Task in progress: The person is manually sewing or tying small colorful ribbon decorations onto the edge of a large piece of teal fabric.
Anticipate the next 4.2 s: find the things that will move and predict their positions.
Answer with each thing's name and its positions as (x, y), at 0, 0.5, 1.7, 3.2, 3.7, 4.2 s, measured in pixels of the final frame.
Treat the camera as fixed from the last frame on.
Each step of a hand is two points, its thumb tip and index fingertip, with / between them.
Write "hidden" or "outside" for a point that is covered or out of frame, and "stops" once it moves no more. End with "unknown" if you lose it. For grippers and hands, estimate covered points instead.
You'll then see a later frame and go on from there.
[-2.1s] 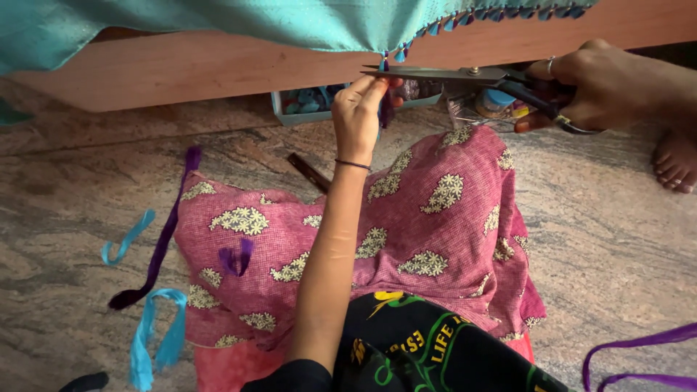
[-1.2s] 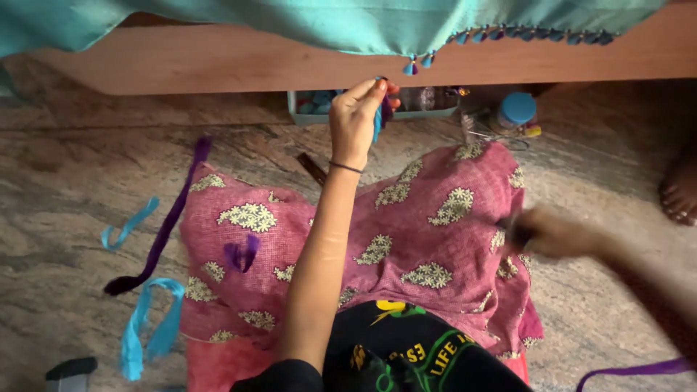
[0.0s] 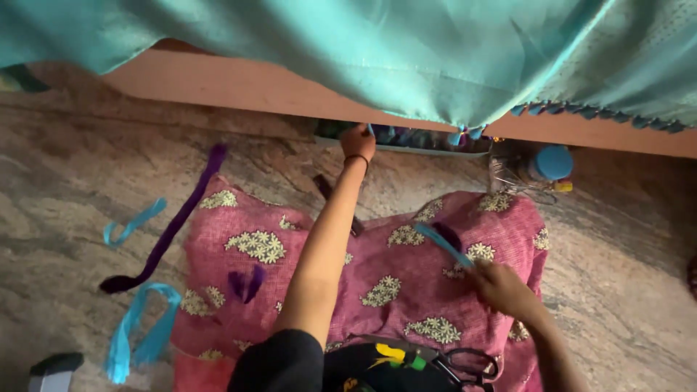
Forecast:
teal fabric with tassels: (392, 49) (392, 49) (445, 28) (453, 34) (454, 37) (462, 37)
blue and purple thread bundle with needles: (444, 242) (467, 247) stops
left hand: (372, 129)/(370, 123) (379, 134)/(370, 143) (466, 123)/(470, 111) (487, 124)/(494, 116) (498, 118)/(501, 119) (483, 119)/(500, 119)
right hand: (468, 272)/(468, 274) (487, 253)/(503, 235) (621, 111)/(604, 95) (655, 110)/(643, 111) (669, 107)/(649, 103) (670, 102)/(654, 101)

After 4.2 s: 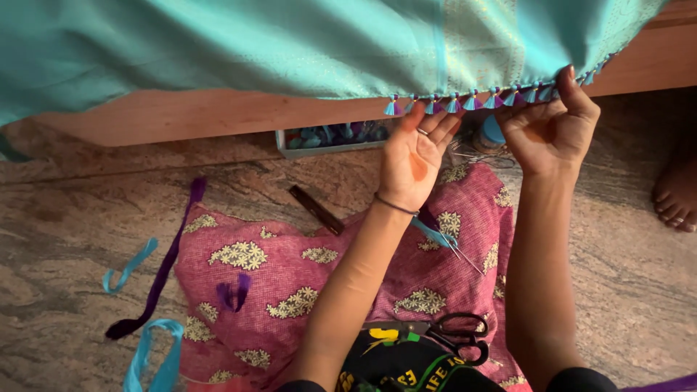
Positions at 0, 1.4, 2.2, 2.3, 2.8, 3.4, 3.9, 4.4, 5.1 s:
left hand: (411, 112)/(427, 109) (426, 102)/(455, 103) (493, 110)/(498, 105) (490, 108)/(495, 107) (435, 107)/(464, 102) (493, 103)/(498, 99) (514, 103)/(516, 103) (438, 99)/(462, 109) (526, 91)/(529, 103)
right hand: (572, 65)/(558, 66) (572, 73)/(563, 72) (574, 74)/(564, 78) (575, 74)/(566, 77) (579, 72)/(570, 69) (584, 68)/(571, 69) (575, 72)/(561, 63) (629, 67)/(618, 66) (679, 56)/(661, 40)

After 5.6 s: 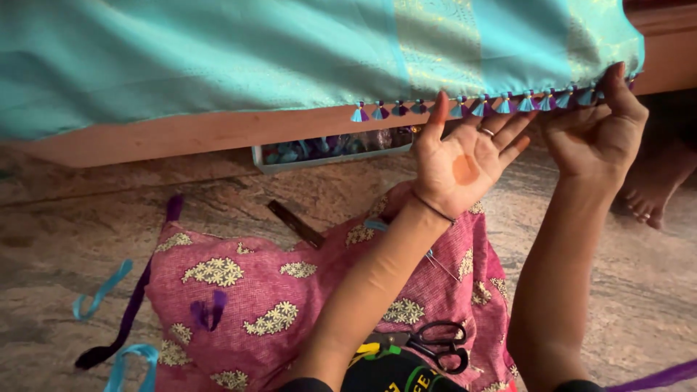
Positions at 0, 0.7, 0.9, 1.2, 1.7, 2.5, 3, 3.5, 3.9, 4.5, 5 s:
black-handled scissors: (414, 340) (414, 340) (414, 340) (414, 340) (388, 343) (446, 181) (459, 130) (452, 127) (460, 133) stops
teal fabric with tassels: (335, 50) (331, 51) (327, 53) (316, 58) (284, 77) (281, 90) (287, 87) (286, 84) (285, 85) (287, 86) (290, 86)
left hand: (437, 96)/(501, 101) (493, 119)/(498, 119) (466, 114)/(479, 120) (397, 172)/(390, 157) (327, 106)/(318, 120) (334, 116)/(337, 110) (337, 107)/(342, 106) stops
right hand: (621, 67)/(606, 60) (611, 57)/(596, 46) (608, 60)/(592, 50) (535, 108)/(535, 106) (425, 359)/(421, 350) (486, 214)/(499, 193) (504, 162)/(487, 129) (507, 156)/(510, 137) (503, 160)/(494, 144) (509, 165)/(488, 137) (507, 164)/(490, 136)

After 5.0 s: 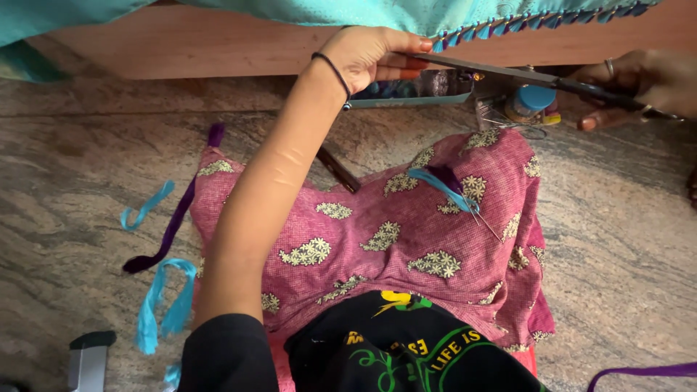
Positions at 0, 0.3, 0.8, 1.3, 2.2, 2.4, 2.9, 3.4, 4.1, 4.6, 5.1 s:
right hand: (587, 130)/(571, 99) (586, 131)/(575, 103) (593, 134)/(598, 111) (586, 136)/(585, 109) (583, 138)/(601, 118) (583, 130)/(595, 114) (584, 136)/(597, 118) (574, 109)/(592, 107) (584, 137)/(598, 116) (573, 133)/(572, 120) (572, 135)/(590, 116)

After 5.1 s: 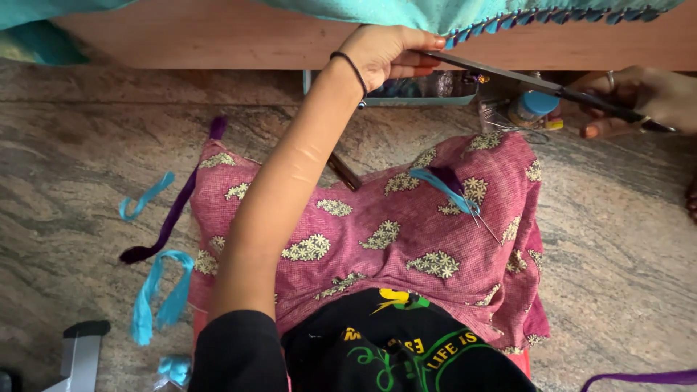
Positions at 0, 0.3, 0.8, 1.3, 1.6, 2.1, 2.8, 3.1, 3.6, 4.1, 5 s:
black-handled scissors: (553, 89) (552, 89) (558, 93) (559, 96) (554, 90) (553, 88) (553, 90) (550, 89) (553, 93) (542, 146) (434, 269)
teal fabric with tassels: (376, 11) (376, 12) (376, 11) (378, 9) (376, 9) (376, 10) (375, 11) (375, 12) (376, 15) (378, 9) outside
left hand: (438, 42)/(439, 41) (439, 41)/(440, 40) (438, 40)/(438, 41) (435, 41)/(435, 41) (436, 42)/(436, 41) (436, 40)/(436, 38) (436, 40)/(436, 39) (436, 40)/(437, 38) (434, 42)/(436, 41) (416, 63)/(410, 43) (417, 51)/(415, 52)
right hand: (582, 139)/(601, 121) (581, 140)/(603, 123) (590, 141)/(612, 125) (589, 142)/(612, 125) (591, 141)/(606, 124) (588, 135)/(581, 111) (588, 143)/(608, 128) (579, 140)/(595, 125) (586, 143)/(607, 127) (548, 184)/(557, 170) (452, 290)/(455, 280)

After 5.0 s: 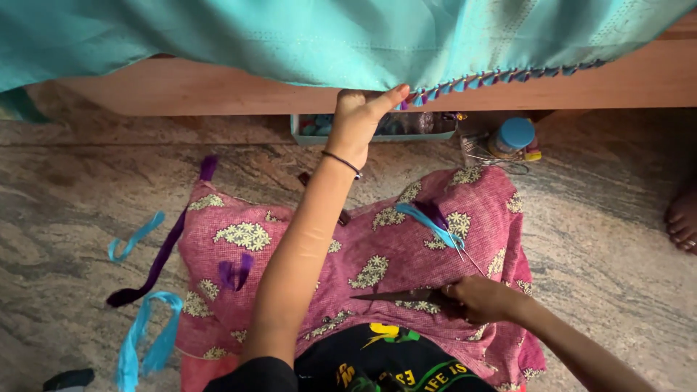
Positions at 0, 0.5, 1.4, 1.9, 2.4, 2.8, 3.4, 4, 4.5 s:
black-handled scissors: (430, 295) (491, 192) (514, 128) (513, 129) (522, 130) (515, 127) (519, 134) (510, 128) (518, 135)
teal fabric with tassels: (359, 39) (354, 42) (353, 47) (350, 48) (351, 49) (350, 51) (351, 46) stops
right hand: (448, 316)/(451, 306) (507, 226)/(502, 212) (553, 170)/(554, 158) (553, 174)/(561, 160) (563, 169)/(561, 155) (546, 173)/(553, 159) (558, 178)/(544, 158) (548, 172)/(548, 158) (556, 179)/(547, 160)

